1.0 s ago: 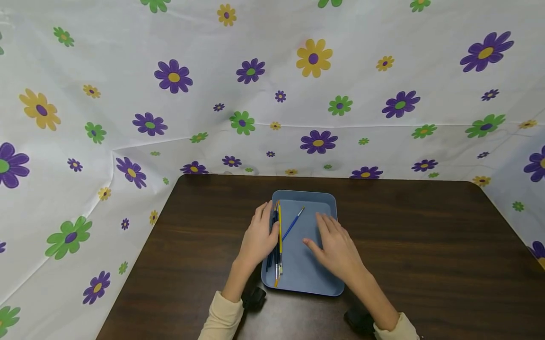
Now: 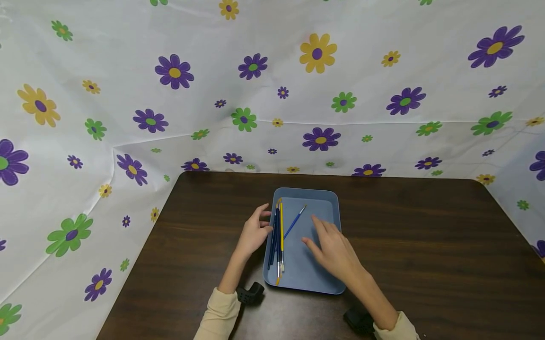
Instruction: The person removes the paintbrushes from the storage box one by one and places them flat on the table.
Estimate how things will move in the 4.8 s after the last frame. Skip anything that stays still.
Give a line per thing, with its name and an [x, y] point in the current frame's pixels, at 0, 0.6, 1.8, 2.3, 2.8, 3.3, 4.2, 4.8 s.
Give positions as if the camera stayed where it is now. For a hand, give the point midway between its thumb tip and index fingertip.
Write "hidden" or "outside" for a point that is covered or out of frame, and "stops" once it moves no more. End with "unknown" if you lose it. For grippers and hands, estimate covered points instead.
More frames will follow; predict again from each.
small bright blue paintbrush: [294, 222] [294, 222] [294, 222] [294, 222] [294, 222] [294, 220] [287, 219] [279, 218]
right hand: [312, 229] [308, 233] [294, 236] [290, 234] [287, 236] [285, 239] [281, 242] [276, 243]

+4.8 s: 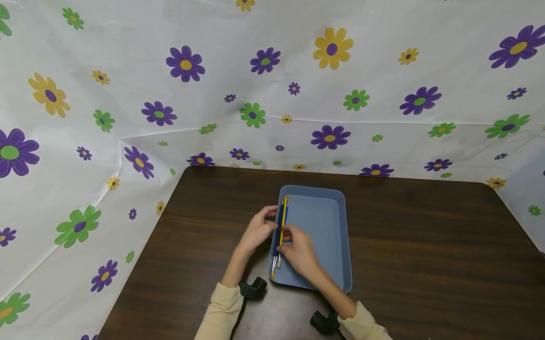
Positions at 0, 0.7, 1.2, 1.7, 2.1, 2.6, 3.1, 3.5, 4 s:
yellow paintbrush: [282, 232] [282, 232] [281, 232] [282, 232] [284, 232] [292, 228] [307, 219] [316, 213] [336, 207]
right hand: [282, 241] [283, 240] [285, 239] [285, 238] [288, 236] [297, 232] [311, 224] [322, 218] [342, 213]

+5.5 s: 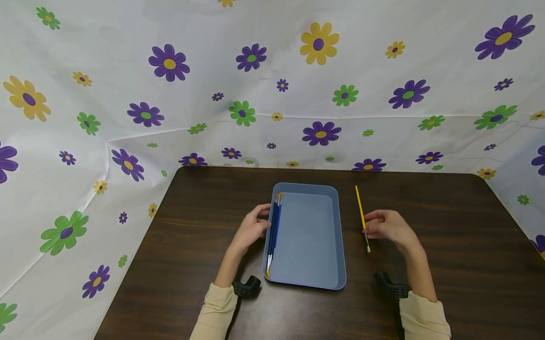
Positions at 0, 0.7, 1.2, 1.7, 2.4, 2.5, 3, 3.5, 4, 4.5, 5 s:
right hand: [371, 224] [374, 230] [374, 230] [374, 230] [375, 222] [375, 221] [371, 216] [363, 215] [348, 217] [336, 219] [326, 219]

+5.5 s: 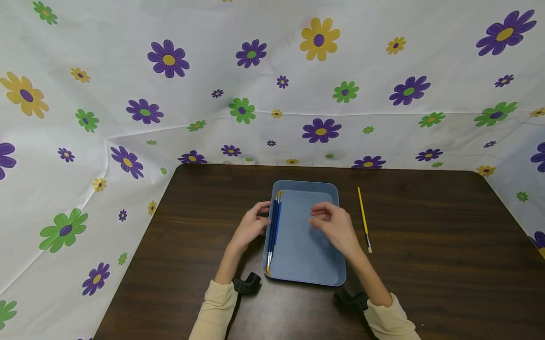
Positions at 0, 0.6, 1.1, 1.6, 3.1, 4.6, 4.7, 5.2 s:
right hand: [315, 216] [299, 227] [291, 232] [282, 238] [273, 244] stops

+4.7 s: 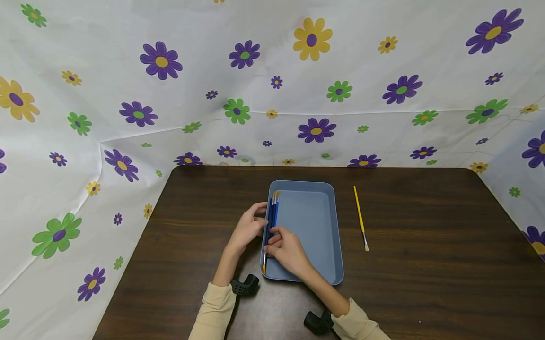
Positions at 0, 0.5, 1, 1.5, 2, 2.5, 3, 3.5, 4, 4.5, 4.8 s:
dark blue paintbrush with orange bristles: [268, 234] [268, 234] [268, 234] [269, 235] [269, 234] [270, 234] [270, 234] [271, 233] [274, 229] [282, 222] [288, 218]
right hand: [270, 242] [269, 241] [269, 242] [272, 241] [273, 241] [273, 240] [274, 239] [275, 237] [278, 233] [286, 227] [292, 221]

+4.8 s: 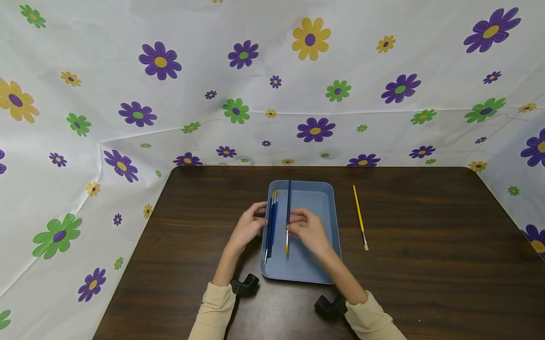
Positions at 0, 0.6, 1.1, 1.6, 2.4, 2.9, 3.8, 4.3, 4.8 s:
dark blue paintbrush with orange bristles: [288, 217] [307, 204] [327, 196] [346, 192] [374, 198] [377, 208] [374, 216] stops
right hand: [292, 221] [312, 209] [333, 200] [355, 194] [381, 201] [385, 210] [383, 218] stops

